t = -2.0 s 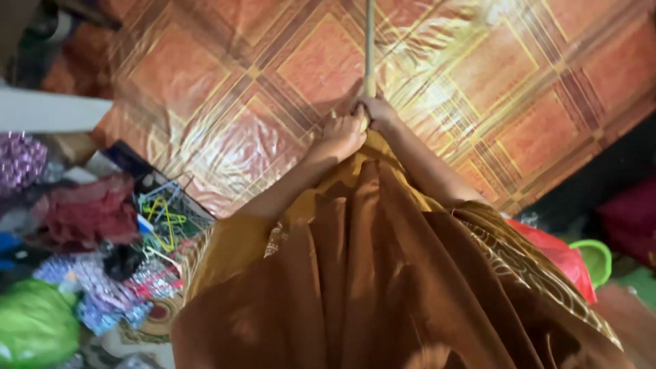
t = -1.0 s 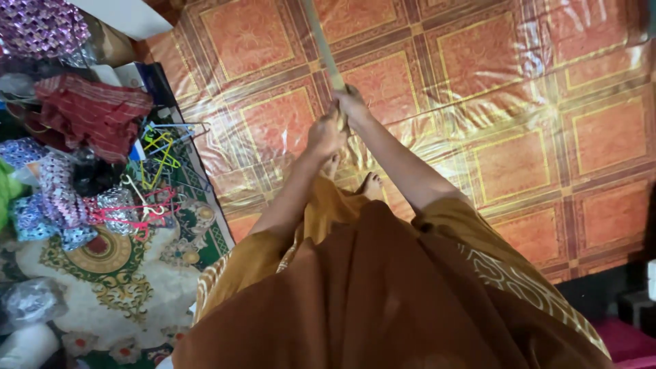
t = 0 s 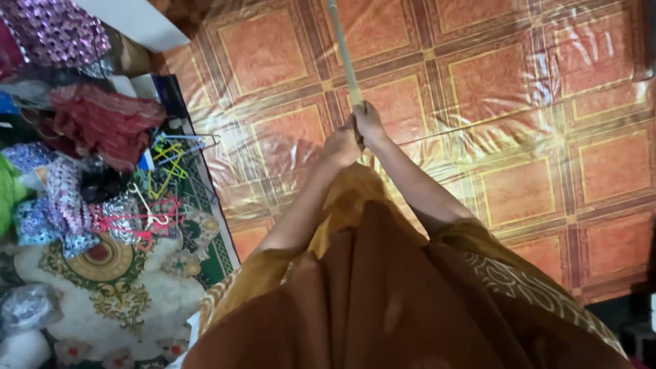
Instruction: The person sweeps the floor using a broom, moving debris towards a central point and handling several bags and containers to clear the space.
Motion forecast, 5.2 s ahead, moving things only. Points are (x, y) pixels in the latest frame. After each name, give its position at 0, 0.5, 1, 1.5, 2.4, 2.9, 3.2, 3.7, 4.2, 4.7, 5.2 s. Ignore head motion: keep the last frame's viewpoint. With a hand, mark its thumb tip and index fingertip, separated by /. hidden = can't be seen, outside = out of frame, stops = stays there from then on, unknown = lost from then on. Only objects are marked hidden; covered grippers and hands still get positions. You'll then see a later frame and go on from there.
left hand: (364, 140)/(355, 115) (376, 150)/(362, 123) (376, 190)/(365, 172) (378, 166)/(362, 144) (370, 305)/(371, 270) (382, 298)/(376, 265) (352, 367)/(351, 329) outside outside outside outside
right hand: (356, 105)/(352, 108) (360, 117)/(358, 116) (368, 162)/(366, 158) (354, 135)/(353, 137) (362, 253)/(357, 261) (350, 196)/(355, 198) (347, 242)/(351, 244) (317, 289)/(320, 291) (313, 283)/(315, 285) (296, 319)/(298, 322) (296, 284)/(300, 286)

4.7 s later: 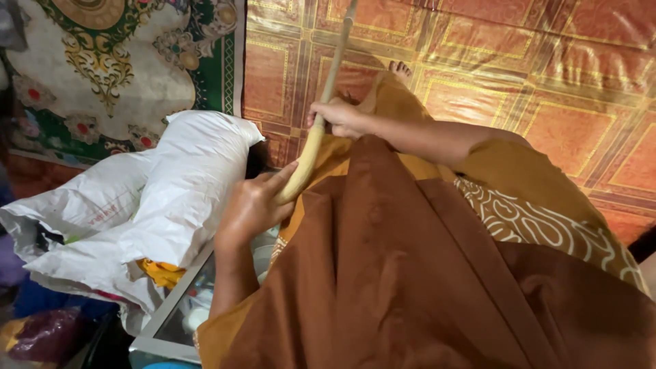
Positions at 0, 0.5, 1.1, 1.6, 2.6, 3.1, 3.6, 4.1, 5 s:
left hand: (291, 199)/(297, 159) (305, 166)/(304, 128) (276, 206)/(276, 168) (328, 132)/(326, 101) (355, 69)/(353, 30) outside outside (295, 45)/outside (266, 114)/(265, 77)
right hand: (311, 107)/(311, 112) (322, 81)/(324, 85) (296, 112)/(298, 116) (335, 33)/(337, 37) (352, 1)/outside outside outside outside (281, 60)/(283, 66)

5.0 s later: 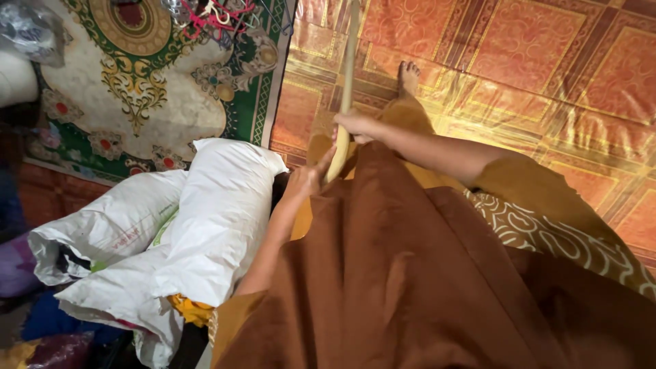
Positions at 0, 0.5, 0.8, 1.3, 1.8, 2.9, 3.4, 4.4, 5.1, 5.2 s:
left hand: (332, 180)/(333, 146) (327, 178)/(327, 142) (305, 206)/(305, 171) (308, 197)/(306, 163) (291, 233)/(291, 197) (370, 171)/(384, 138) (426, 82)/(444, 42) outside outside outside
right hand: (336, 119)/(336, 124) (328, 114)/(328, 117) (308, 142)/(309, 145) (310, 129)/(311, 132) (299, 159)/(299, 167) (380, 104)/(381, 104) (438, 17)/(436, 21) outside outside outside

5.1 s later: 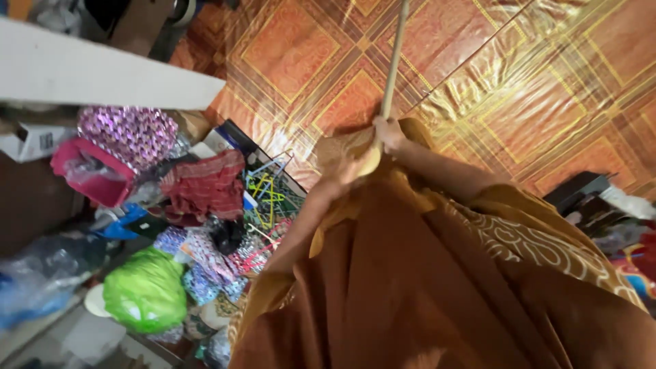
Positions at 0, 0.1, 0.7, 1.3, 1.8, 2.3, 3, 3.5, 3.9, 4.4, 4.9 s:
left hand: (360, 177)/(367, 156) (359, 140)/(369, 109) (374, 40)/(390, 6) outside outside outside outside outside outside outside outside
right hand: (373, 116)/(372, 120) (372, 80)/(370, 85) outside outside outside outside outside outside outside outside outside

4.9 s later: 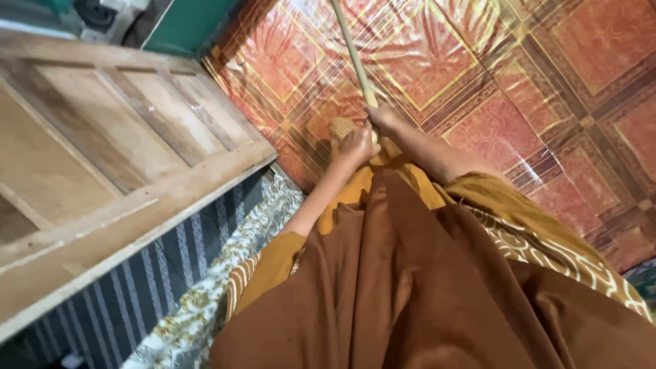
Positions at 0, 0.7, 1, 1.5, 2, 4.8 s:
left hand: (377, 144)/(367, 117) (382, 139)/(374, 107) (392, 120)/(386, 100) (516, 155)/(522, 154) (549, 182)/(549, 188) (521, 69)/(525, 71)
right hand: (363, 101)/(366, 106) (371, 105)/(368, 104) (427, 119)/(423, 117) (554, 203)/(548, 198) (588, 238)/(583, 231) (566, 105)/(563, 109)

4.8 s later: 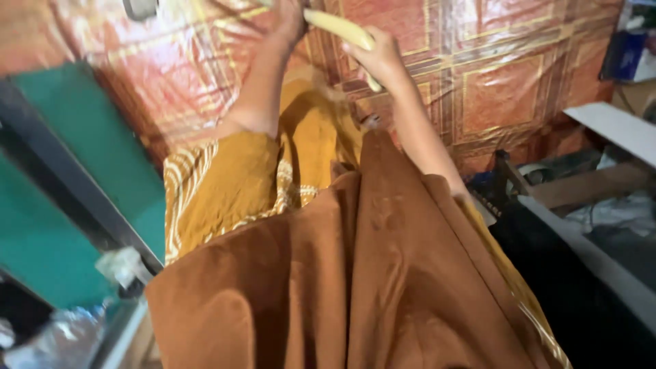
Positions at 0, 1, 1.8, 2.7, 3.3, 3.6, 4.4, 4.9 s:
left hand: (308, 16)/(313, 13) (513, 92)/(529, 73) (436, 172)/(460, 143) (559, 99)/(585, 85) (637, 89)/(648, 73) (642, 123)/(655, 105) outside outside
right hand: (351, 40)/(357, 35) (507, 112)/(502, 111) (444, 110)/(438, 107) (548, 54)/(544, 52) (618, 31)/(606, 36) (592, 64)/(584, 66) outside outside

